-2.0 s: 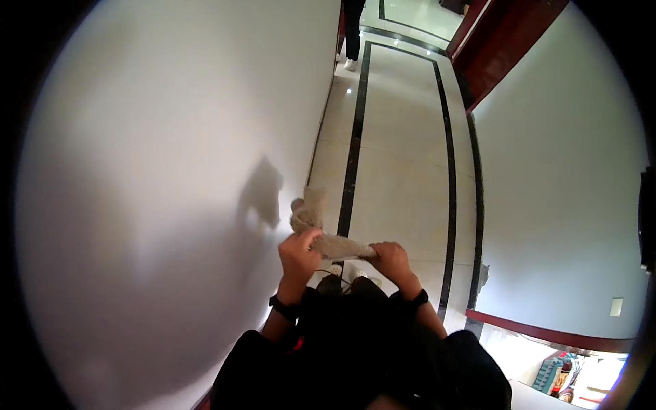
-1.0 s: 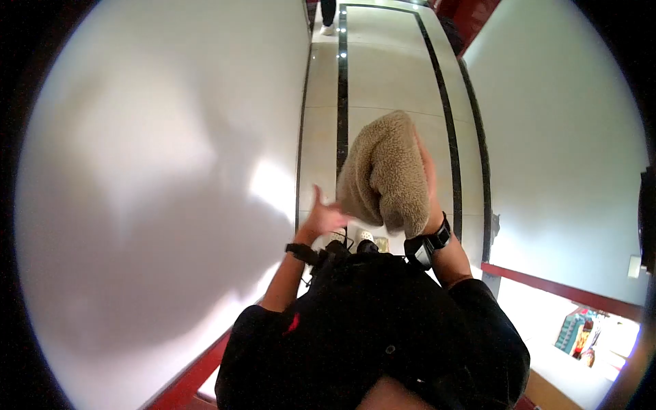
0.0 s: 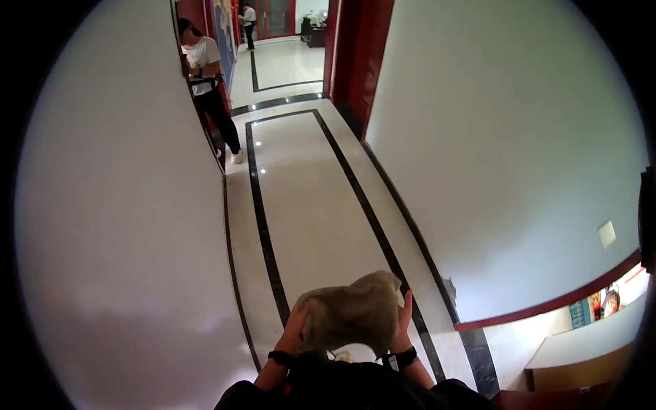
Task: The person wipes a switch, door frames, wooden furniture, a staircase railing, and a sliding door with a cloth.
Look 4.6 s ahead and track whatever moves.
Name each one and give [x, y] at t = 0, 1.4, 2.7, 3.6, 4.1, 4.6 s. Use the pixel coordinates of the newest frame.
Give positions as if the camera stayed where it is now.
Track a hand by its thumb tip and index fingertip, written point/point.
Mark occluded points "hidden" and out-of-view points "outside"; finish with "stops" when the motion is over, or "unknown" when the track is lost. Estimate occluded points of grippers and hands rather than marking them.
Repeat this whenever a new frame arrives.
beige cleaning cloth: [351, 314] [317, 125] [347, 70] [388, 48] [373, 70] [353, 65]
left hand: [307, 304]/[312, 298] [289, 112]/[282, 118] [337, 73]/[333, 66] [381, 59]/[386, 55] [362, 69]/[371, 67] [338, 64]/[342, 63]
right hand: [410, 289]/[377, 284] [345, 127]/[346, 124] [362, 66]/[360, 70] [381, 48]/[386, 42] [379, 71]/[381, 71] [364, 67]/[363, 69]

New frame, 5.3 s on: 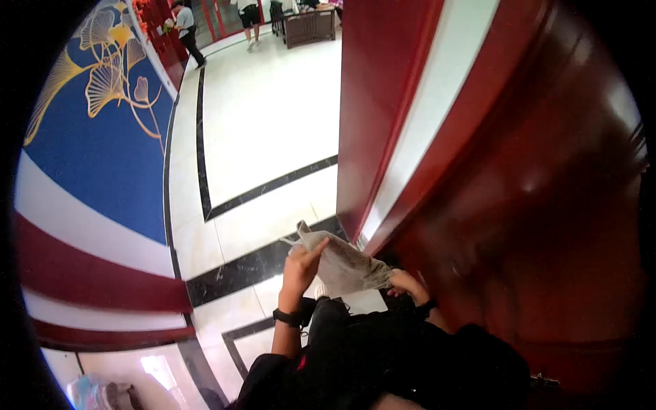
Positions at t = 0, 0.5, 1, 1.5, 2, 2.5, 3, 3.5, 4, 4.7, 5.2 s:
beige cleaning cloth: [345, 264] [369, 109] [380, 137] [372, 138] [370, 112] [360, 105] [356, 125] [348, 112] [337, 113] [289, 94] [272, 63]
left hand: [316, 252]/[327, 236] [347, 125]/[339, 93] [373, 161]/[378, 143] [362, 155]/[373, 147] [354, 120]/[367, 108] [350, 125]/[359, 118] [342, 137]/[354, 128] [340, 111]/[339, 81] [330, 112]/[342, 98] [275, 90]/[276, 85] [244, 69]/[243, 70]
right hand: [387, 279]/[386, 274] [401, 125]/[420, 116] [383, 118]/[398, 114] [378, 123]/[391, 117] [391, 113]/[401, 113] [355, 100]/[349, 88] [363, 127]/[357, 114] [361, 126]/[360, 114] [345, 114]/[342, 104] [309, 87]/[311, 81] [295, 51]/[296, 54]

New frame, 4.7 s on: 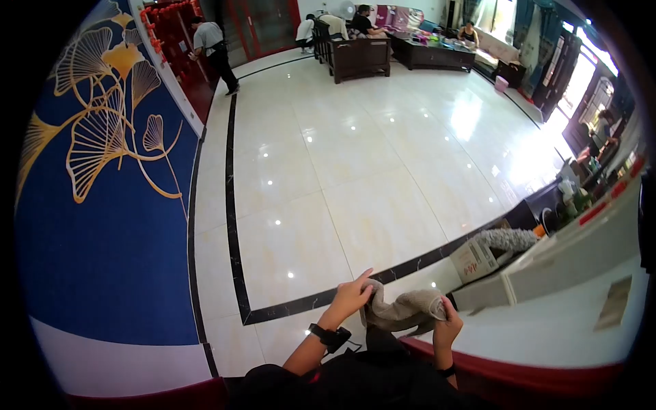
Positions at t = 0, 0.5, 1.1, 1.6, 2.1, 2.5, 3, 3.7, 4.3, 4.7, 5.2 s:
beige cleaning cloth: [403, 311] [353, 181] [302, 113] [281, 69] [258, 52] [269, 46] [251, 49] [252, 36] [238, 38] [238, 34] [230, 34]
left hand: [372, 284]/[373, 265] [301, 184]/[298, 183] [275, 124]/[266, 125] [270, 90]/[263, 89] [248, 60]/[251, 61] [261, 47]/[267, 47] [244, 49]/[247, 50] [247, 35]/[250, 36] [236, 38]/[236, 39] [234, 34]/[236, 34] [227, 35]/[229, 35]
right hand: [438, 306]/[441, 293] [394, 161]/[392, 162] [325, 96]/[326, 99] [290, 51]/[291, 52] [267, 38]/[266, 40] [260, 45]/[262, 44] [265, 37]/[264, 38] [269, 35]/[270, 35] [248, 29]/[248, 31] [245, 31]/[245, 32] [231, 34]/[231, 34]

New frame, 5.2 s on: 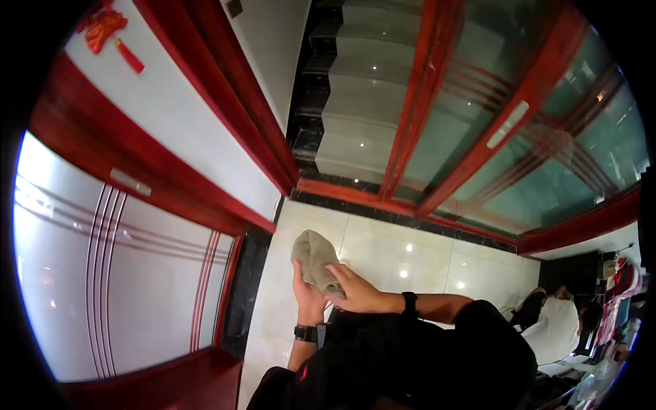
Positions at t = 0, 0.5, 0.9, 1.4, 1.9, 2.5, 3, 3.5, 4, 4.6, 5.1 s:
beige cleaning cloth: [317, 261] [320, 119] [322, 78] [352, 50] [411, 3] [469, 5] outside outside [473, 4] [471, 11] outside
left hand: [296, 258]/[312, 246] [294, 109]/[311, 109] [294, 72]/[304, 78] [338, 47]/[345, 52] [394, 0]/[394, 4] outside outside outside outside outside/[480, 2] outside
right hand: [327, 295]/[326, 262] [347, 125]/[349, 120] [347, 76]/[355, 75] [370, 44]/[376, 47] [437, 1]/[448, 2] [484, 22]/[489, 31] [467, 3]/[484, 10] outside [476, 13]/[486, 18] [480, 22]/[488, 29] outside

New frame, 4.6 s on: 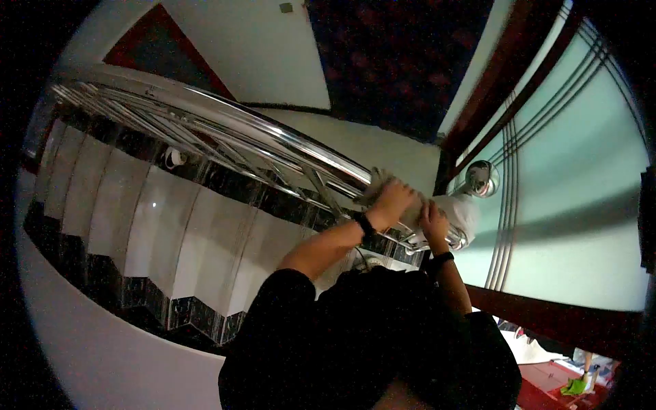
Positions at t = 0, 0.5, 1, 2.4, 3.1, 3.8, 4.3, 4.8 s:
beige cleaning cloth: [406, 207] [328, 166] [354, 176] [422, 210] [322, 162] [283, 159] [245, 134] [287, 147]
left hand: [402, 209]/[413, 193] [307, 160]/[323, 139] [342, 160]/[350, 147] [429, 219]/[433, 205] [304, 162]/[321, 146] [275, 155]/[288, 141] [241, 123]/[249, 105] [284, 150]/[282, 123]
right hand: [424, 204]/[431, 198] [349, 196]/[356, 154] [365, 199]/[378, 162] [430, 233]/[442, 211] [334, 192]/[341, 150] [316, 186]/[319, 139] [268, 160]/[288, 119] [295, 171]/[317, 132]

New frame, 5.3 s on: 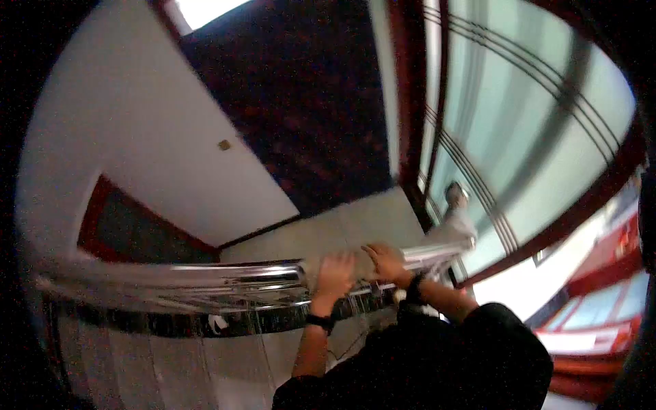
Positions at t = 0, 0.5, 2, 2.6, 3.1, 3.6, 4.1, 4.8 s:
beige cleaning cloth: [352, 266] [358, 260] [413, 253] [412, 249] [431, 249] [435, 249] [393, 257] [414, 252]
left hand: [353, 278]/[351, 254] [365, 256]/[350, 242] [418, 248]/[410, 238] [407, 257]/[401, 240] [435, 248]/[427, 237] [429, 253]/[436, 241] [380, 260]/[378, 241] [415, 252]/[406, 238]
right hand: [363, 274]/[363, 244] [366, 260]/[365, 244] [417, 250]/[421, 237] [414, 257]/[417, 236] [438, 248]/[438, 236] [441, 257]/[442, 240] [404, 258]/[401, 241] [423, 253]/[422, 236]

